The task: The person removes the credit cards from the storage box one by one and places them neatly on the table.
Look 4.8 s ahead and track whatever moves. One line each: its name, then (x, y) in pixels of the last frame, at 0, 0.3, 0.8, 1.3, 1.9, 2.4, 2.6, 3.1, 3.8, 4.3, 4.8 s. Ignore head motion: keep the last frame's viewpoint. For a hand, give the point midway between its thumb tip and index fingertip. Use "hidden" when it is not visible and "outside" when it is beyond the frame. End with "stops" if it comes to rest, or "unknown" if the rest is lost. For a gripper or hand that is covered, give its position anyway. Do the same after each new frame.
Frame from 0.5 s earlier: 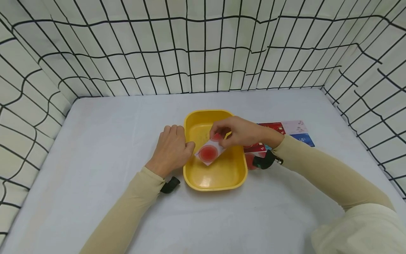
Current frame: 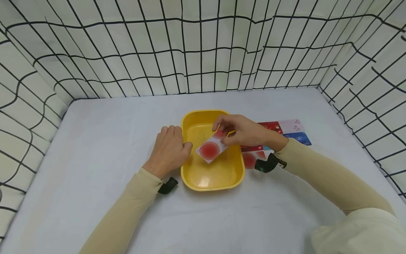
white card with red circles: (213, 147) (216, 146) (221, 141) (228, 138) (242, 136) (253, 134) (257, 134) (264, 134) (272, 136) (276, 139) (279, 145)
right hand: (210, 138) (214, 136) (220, 132) (229, 129) (242, 128) (252, 126) (255, 126) (262, 127) (270, 129) (275, 132) (278, 138)

